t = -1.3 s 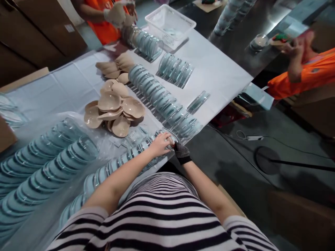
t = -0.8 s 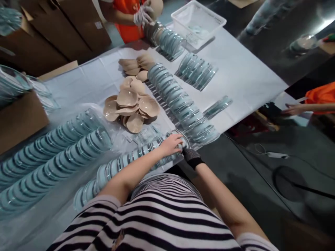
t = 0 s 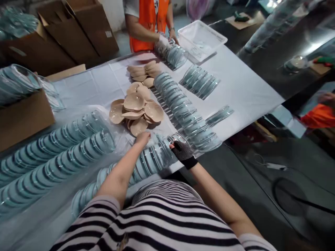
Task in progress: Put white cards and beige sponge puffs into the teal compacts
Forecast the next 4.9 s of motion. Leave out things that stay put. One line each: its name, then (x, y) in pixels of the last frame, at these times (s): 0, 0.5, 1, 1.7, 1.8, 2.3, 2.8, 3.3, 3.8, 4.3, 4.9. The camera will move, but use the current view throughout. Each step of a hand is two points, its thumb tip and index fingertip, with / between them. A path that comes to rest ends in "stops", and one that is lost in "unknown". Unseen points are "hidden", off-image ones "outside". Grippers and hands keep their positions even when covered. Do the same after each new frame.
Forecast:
beige sponge puff pair: (153, 112) (153, 112) (153, 112) (156, 111) (158, 104) (172, 122) (163, 168) (186, 168) (183, 166) (178, 160) hidden
left hand: (150, 138)/(151, 138) (157, 135)/(156, 139) (162, 138)/(162, 141) (154, 103)/(154, 104) (154, 102)/(155, 102) (164, 133)/(164, 125) (157, 146)/(164, 145) (173, 156)/(174, 153) (173, 164)/(172, 159) (173, 165)/(170, 160) (175, 165)/(173, 161)
right hand: (170, 144)/(171, 147) (169, 143)/(166, 134) unknown

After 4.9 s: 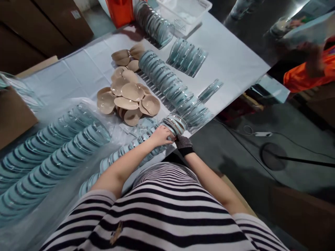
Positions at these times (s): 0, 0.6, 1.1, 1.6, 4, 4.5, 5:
beige sponge puff pair: (132, 91) (132, 91) (132, 91) (132, 91) (167, 147) (167, 143) hidden
left hand: (173, 144)/(171, 141) (160, 126)/(162, 126) (155, 131)/(155, 131) (161, 125)/(157, 129) (160, 151)/(158, 147) stops
right hand: (175, 139)/(174, 140) (172, 135)/(171, 140) (167, 124)/(160, 134) unknown

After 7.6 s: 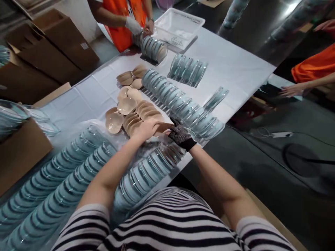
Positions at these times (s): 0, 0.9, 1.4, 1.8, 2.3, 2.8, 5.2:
beige sponge puff pair: (163, 127) (155, 168) (172, 187) (173, 179) (167, 172) hidden hidden
left hand: (159, 125)/(161, 125) (141, 153)/(161, 146) (158, 169)/(164, 172) (164, 179)/(161, 171) (166, 180)/(163, 173) (166, 176)/(164, 172) (121, 165)/(151, 160)
right hand: (166, 132)/(166, 133) (164, 163)/(157, 153) (179, 193)/(177, 183) (176, 182)/(175, 170) (167, 176)/(171, 169) (167, 170)/(167, 168) (147, 171)/(141, 161)

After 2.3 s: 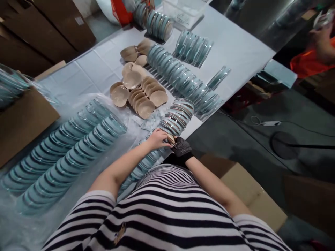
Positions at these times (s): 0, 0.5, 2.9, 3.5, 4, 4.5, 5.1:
beige sponge puff pair: hidden hidden (152, 139) (179, 153) (167, 150) (164, 146) hidden
left hand: (171, 146)/(167, 141) (170, 142)/(169, 139) (134, 120)/(160, 121) (160, 144)/(163, 144) (161, 154)/(157, 150) (162, 153)/(159, 148) (149, 156)/(145, 141)
right hand: (171, 144)/(174, 140) (171, 141)/(170, 140) (160, 123)/(155, 116) (182, 160)/(180, 157) (171, 156)/(170, 149) (169, 151)/(168, 149) (154, 145)/(152, 139)

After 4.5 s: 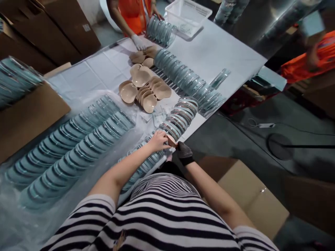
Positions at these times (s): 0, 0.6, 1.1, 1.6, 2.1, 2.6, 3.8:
stack of teal compacts: (178, 121) (179, 120) (179, 121) (182, 137) (185, 135) stops
left hand: (170, 148)/(167, 143) (158, 150)/(154, 136) (165, 145)/(160, 127) (175, 126)/(173, 122) (186, 106)/(184, 109) (187, 103)/(182, 109) (186, 106)/(185, 103)
right hand: (176, 147)/(175, 145) (163, 140)/(160, 134) (183, 115)/(183, 108) (179, 106)/(182, 108) (189, 115)/(188, 115) (188, 110)/(189, 113) (192, 116)/(189, 117)

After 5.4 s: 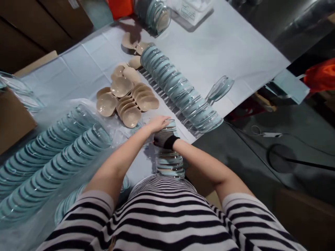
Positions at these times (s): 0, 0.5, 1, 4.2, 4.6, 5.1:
stack of teal compacts: (169, 150) (169, 149) (170, 149) (158, 147) (297, 74) (291, 63)
left hand: (169, 124)/(171, 118) (169, 130)/(170, 120) (172, 131)/(172, 120) (150, 163)/(149, 161) (201, 103)/(197, 99) (264, 70)/(269, 74)

